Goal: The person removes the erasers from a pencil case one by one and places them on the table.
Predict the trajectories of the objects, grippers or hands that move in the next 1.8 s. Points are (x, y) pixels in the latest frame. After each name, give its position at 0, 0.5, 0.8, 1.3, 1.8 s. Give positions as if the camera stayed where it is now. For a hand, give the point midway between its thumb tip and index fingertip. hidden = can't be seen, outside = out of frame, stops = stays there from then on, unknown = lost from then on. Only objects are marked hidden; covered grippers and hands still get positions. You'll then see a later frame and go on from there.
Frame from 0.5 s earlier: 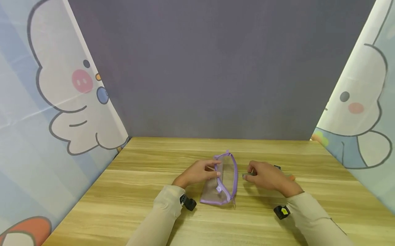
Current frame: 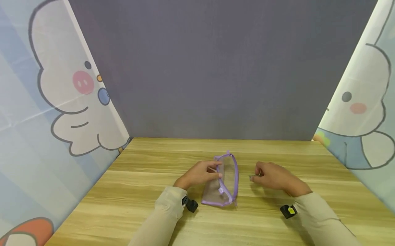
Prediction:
small gray eraser: (252, 178) (258, 175) (261, 174) (267, 171) (269, 172)
right hand: (256, 182) (265, 184) (267, 185) (272, 188) (279, 189)

